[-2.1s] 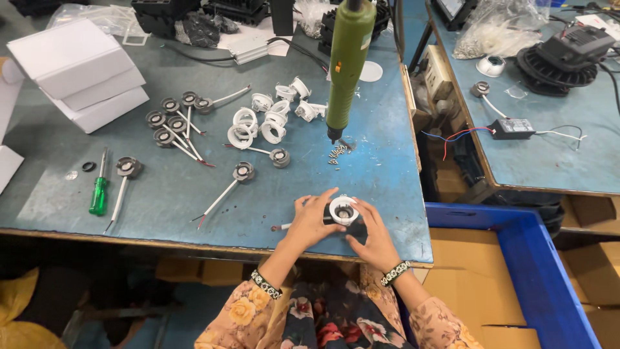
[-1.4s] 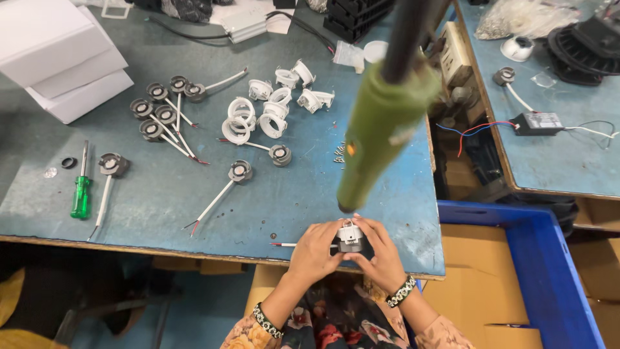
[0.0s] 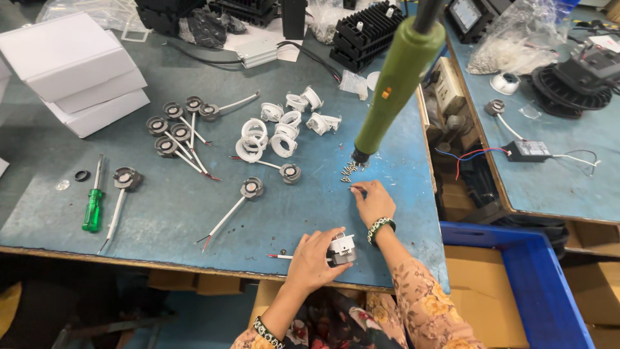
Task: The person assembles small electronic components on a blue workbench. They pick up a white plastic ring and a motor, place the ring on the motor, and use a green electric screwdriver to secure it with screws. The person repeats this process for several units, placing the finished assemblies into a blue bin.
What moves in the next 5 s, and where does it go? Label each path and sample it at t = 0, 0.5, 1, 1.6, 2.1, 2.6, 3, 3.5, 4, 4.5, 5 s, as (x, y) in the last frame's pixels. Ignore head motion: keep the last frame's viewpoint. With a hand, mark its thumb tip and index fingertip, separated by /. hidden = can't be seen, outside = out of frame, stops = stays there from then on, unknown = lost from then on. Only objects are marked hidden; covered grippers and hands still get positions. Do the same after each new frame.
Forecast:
green electric screwdriver: (397, 87) (397, 87) (397, 87) (397, 87) (386, 77) (419, 193) (411, 223) (395, 220) (379, 211) (382, 222) (432, 102)
wired motor with white ring fitted: (342, 250) (342, 247) (343, 248) (341, 247) (345, 245) (345, 243) (348, 243) (348, 244) (350, 244) (350, 240) (389, 254)
left hand: (349, 265)/(342, 229) (348, 262)/(342, 227) (349, 264)/(344, 228) (350, 261)/(344, 228) (356, 263)/(349, 221) (354, 258)/(351, 223) (356, 259)/(353, 233) (358, 258)/(354, 232) (359, 257)/(355, 231) (359, 258)/(355, 224) (389, 281)/(385, 237)
right hand: (354, 189)/(354, 187) (351, 186)/(359, 186) (355, 196)/(356, 193) (352, 247)/(350, 236) (363, 91)/(394, 64) (458, 202)/(400, 177) (448, 242)/(399, 208) (444, 233)/(396, 204) (449, 239)/(390, 209) (442, 241)/(391, 206) (405, 274)/(404, 242)

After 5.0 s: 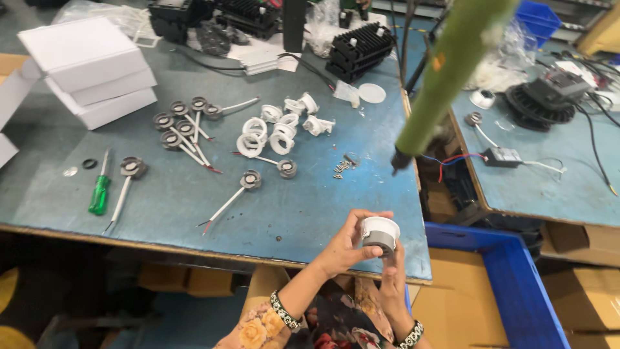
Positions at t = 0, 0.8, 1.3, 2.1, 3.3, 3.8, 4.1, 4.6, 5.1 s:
green electric screwdriver: (448, 73) (448, 73) (448, 73) (448, 73) (448, 73) (402, 169) (417, 211) (416, 211) (416, 216)
wired motor with white ring fitted: (379, 236) (345, 242) (343, 242) (341, 242) (344, 245) (342, 243) stops
left hand: (379, 255)/(375, 219) (344, 256)/(343, 229) (351, 259)/(344, 226) (348, 259)/(342, 231) (353, 263)/(346, 232) (352, 256)/(348, 229) stops
right hand: (393, 254)/(392, 228) (344, 256)/(352, 226) (363, 208)/(361, 203) (346, 179)/(345, 174) (386, 184)/(391, 163) (399, 173)/(389, 144) (438, 230)/(399, 194) (445, 230)/(399, 198) (438, 236)/(392, 201)

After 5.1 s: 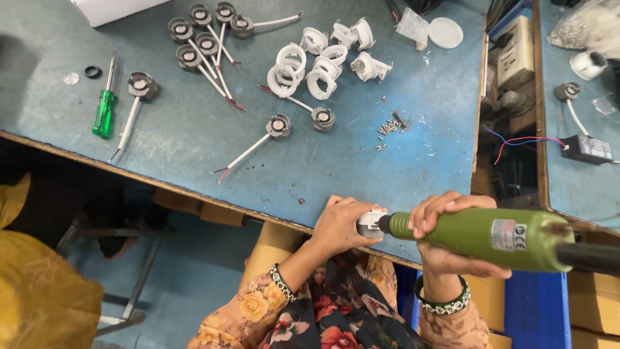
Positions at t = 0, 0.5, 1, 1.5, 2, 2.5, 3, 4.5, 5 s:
green electric screwdriver: (480, 236) (470, 235) (577, 210) (567, 59) stops
wired motor with white ring fitted: (370, 224) (371, 226) (376, 227) (370, 230) (452, 275) outside outside hidden hidden
white plastic ring: (321, 84) (321, 84) (321, 84) (321, 84) (321, 84) (321, 84) (321, 84) (321, 84) (327, 98)
left hand: (378, 241)/(380, 214) (378, 242)/(375, 213) (370, 249)/(372, 213) (372, 252)/(372, 223) (312, 190)/(306, 180) (301, 191)/(299, 179) (320, 204)/(312, 193) (343, 140)/(349, 117) (318, 88)/(318, 81)
right hand: (509, 278)/(452, 207) (512, 281)/(442, 211) (505, 232)/(500, 197) (390, 252)/(405, 232) (435, 288)/(465, 265) outside outside (417, 238)/(424, 230) (410, 239)/(423, 230)

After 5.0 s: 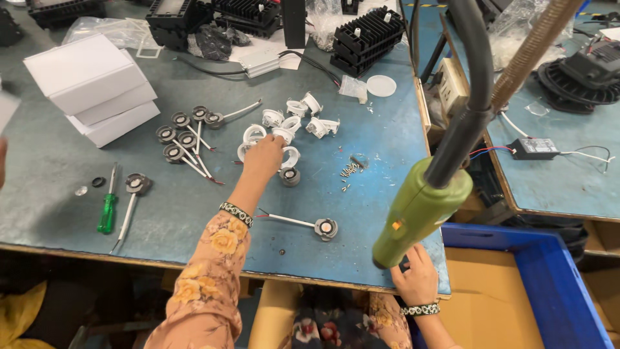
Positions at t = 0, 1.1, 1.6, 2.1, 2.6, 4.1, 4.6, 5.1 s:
gray motor with white cable: (326, 229) (326, 229) (326, 229) (328, 234) (331, 232) (331, 224) (328, 241) (339, 257)
white plastic ring: (288, 157) (320, 209) (327, 226) (328, 231) (330, 229) (332, 220) (328, 237) (337, 247)
left hand: (283, 151)/(281, 146) (303, 223)/(316, 190) (323, 242)/(329, 205) (322, 248)/(336, 214) (324, 247)/(334, 209) (307, 205)/(313, 191) (312, 245)/(319, 221) (333, 266)/(325, 234)
right hand: (391, 258)/(400, 247) (393, 261)/(397, 255) (395, 262)/(398, 256) (395, 263)/(400, 256) (348, 215)/(343, 205) (354, 214)/(353, 203) (342, 257)/(341, 231) (341, 270)/(344, 238)

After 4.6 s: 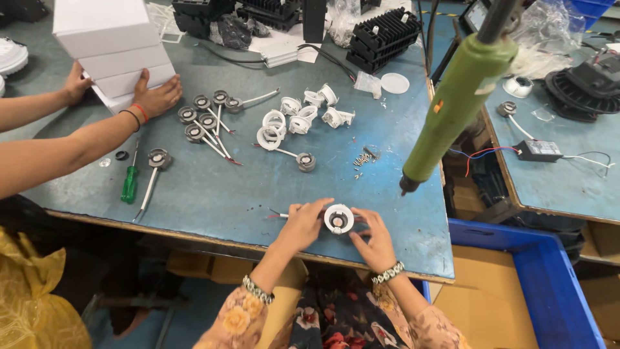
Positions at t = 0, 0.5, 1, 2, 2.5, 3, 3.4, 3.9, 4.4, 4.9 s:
green electric screwdriver: (453, 109) (453, 109) (453, 109) (453, 109) (453, 109) (453, 109) (453, 109) (424, 141) (412, 183) (406, 182)
gray motor with white cable: (338, 222) (348, 237) (348, 239) (345, 234) (346, 236) (346, 237) (347, 234) stops
white plastic ring: (338, 218) (348, 227) (348, 230) (347, 224) (346, 225) (348, 226) stops
left hand: (323, 223)/(331, 201) (343, 242)/(337, 213) (347, 245)/(348, 216) (353, 245)/(346, 205) (355, 246)/(347, 207) (355, 243)/(348, 205) (361, 246)/(347, 217) (362, 243)/(352, 215) stops
right hand: (351, 236)/(353, 211) (350, 247)/(356, 217) (347, 248)/(356, 220) (362, 176)/(360, 174) (358, 226)/(356, 223) (353, 231)/(352, 227) (356, 225)/(361, 211) (407, 154)/(421, 105) (390, 192)/(398, 166) (397, 198)/(398, 173)

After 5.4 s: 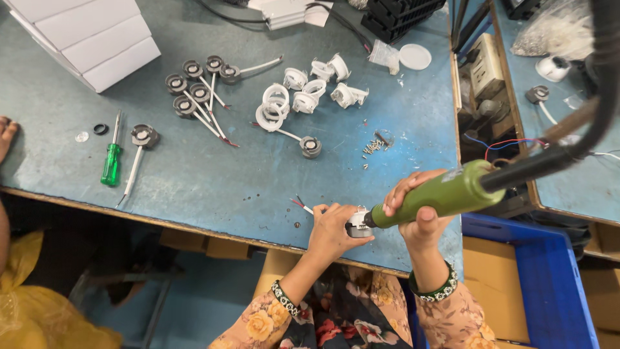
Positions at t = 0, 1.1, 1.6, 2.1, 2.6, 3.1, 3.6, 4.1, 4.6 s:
green electric screwdriver: (438, 195) (497, 76) (497, 76) (497, 76) (497, 76) (497, 76) (497, 76) (497, 76) (484, 215)
gray motor with white cable: (358, 231) (376, 240) (369, 242) (361, 247) stops
white plastic ring: (359, 219) (377, 227) (370, 229) (363, 234) stops
left hand: (372, 240)/(361, 213) (382, 253)/(375, 213) (368, 252)/(366, 214) (369, 259)/(368, 226) (369, 256)/(365, 225) (368, 256)/(364, 224) (371, 259)/(365, 225) (374, 259)/(367, 221) (375, 255)/(371, 218)
right hand: (427, 214)/(418, 183) (447, 232)/(443, 204) (373, 252)/(387, 222) (386, 200)/(387, 191) (368, 171)/(371, 169) (380, 237)/(379, 233) (364, 233)/(373, 221) (400, 137)/(443, 89) (447, 200)/(432, 158)

